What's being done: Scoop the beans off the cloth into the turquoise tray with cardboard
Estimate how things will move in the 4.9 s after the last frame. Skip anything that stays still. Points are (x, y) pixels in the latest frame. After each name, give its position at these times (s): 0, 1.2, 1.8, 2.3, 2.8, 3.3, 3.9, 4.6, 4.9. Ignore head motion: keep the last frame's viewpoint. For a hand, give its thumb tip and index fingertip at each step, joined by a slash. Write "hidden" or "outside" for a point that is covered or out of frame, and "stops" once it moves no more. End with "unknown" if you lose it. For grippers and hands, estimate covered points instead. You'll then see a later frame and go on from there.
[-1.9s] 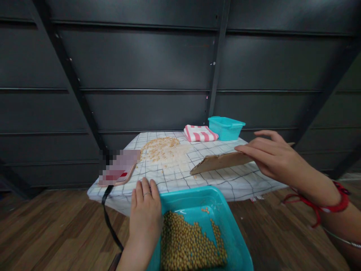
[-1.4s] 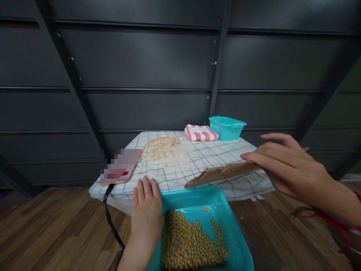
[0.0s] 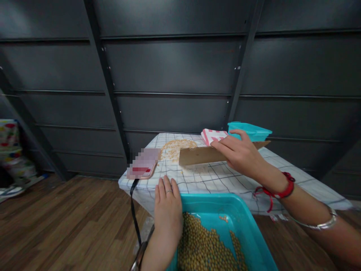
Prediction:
brown cardboard sheet: (214, 154) (210, 163) (220, 169) (227, 174) (234, 183) (226, 157) (230, 146) (233, 153) (230, 141)
left hand: (169, 199)/(171, 180) (170, 199)/(171, 180) (169, 201)/(171, 180) (169, 199)/(171, 180) (168, 201)/(171, 181) (178, 201)/(178, 179) (183, 194)/(188, 175) (184, 191)/(182, 174) (186, 188)/(183, 171)
right hand: (227, 148)/(211, 146) (228, 155)/(210, 153) (241, 160)/(224, 161) (253, 166)/(227, 166) (267, 174)/(243, 169) (254, 153)/(239, 146) (250, 141)/(238, 135) (245, 151)/(232, 152) (246, 138)/(233, 138)

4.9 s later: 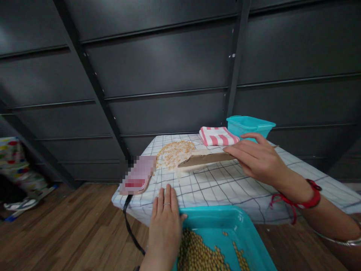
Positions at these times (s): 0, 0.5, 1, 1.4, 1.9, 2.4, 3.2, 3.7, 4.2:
brown cardboard sheet: (219, 157) (212, 160) (196, 152) (189, 151) (215, 155) (215, 166) (203, 181) (205, 185) (202, 183)
left hand: (177, 210)/(173, 190) (184, 203)/(176, 188) (175, 197)/(171, 181) (170, 192)/(168, 179) (188, 192)/(181, 179) (174, 193)/(180, 175) (164, 205)/(167, 184) (168, 212)/(165, 188) (160, 219)/(163, 191)
right hand: (238, 154)/(222, 154) (221, 166)/(211, 165) (209, 148)/(201, 154) (203, 147)/(199, 155) (223, 161)/(219, 162) (221, 183)/(216, 177) (210, 205)/(199, 191) (214, 204)/(200, 194) (210, 210)/(200, 196)

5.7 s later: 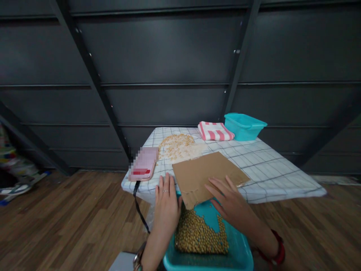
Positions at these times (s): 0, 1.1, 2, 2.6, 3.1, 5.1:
brown cardboard sheet: (207, 177) (223, 153) (217, 166) (220, 160) (203, 145) hidden
right hand: (214, 196)/(205, 187) (231, 155)/(226, 156) (235, 168)/(220, 170) (236, 159)/(224, 163) (212, 149)/(207, 152) unknown

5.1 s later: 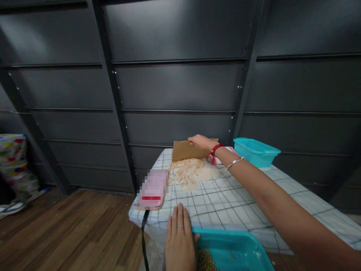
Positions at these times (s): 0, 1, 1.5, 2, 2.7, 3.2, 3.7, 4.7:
brown cardboard sheet: hidden hidden (200, 157) (180, 149) (193, 154) (187, 157) (195, 162) (238, 190)

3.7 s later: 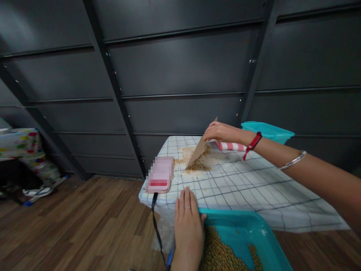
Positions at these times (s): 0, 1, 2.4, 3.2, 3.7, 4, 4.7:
brown cardboard sheet: (201, 148) (250, 175) (240, 181) (234, 182) (240, 168) (240, 167) (245, 172)
right hand: (206, 139)/(204, 144) (274, 167)/(256, 173) (260, 184)/(249, 185) (247, 186)/(241, 187) (254, 167)/(248, 169) (255, 167)/(248, 169) (262, 171)/(255, 175)

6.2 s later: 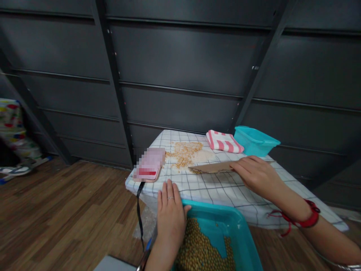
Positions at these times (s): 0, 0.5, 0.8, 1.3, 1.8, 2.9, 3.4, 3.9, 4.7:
brown cardboard sheet: (225, 166) (223, 169) (222, 171) (223, 171) (224, 171) (235, 183) (236, 197) (242, 217) (212, 164)
right hand: (240, 166)/(233, 169) (240, 168)/(232, 171) (238, 169)/(230, 172) (238, 169)/(230, 173) (240, 169)/(233, 173) (245, 182)/(237, 184) (253, 197)/(247, 209) (267, 214)/(269, 227) (215, 163)/(210, 165)

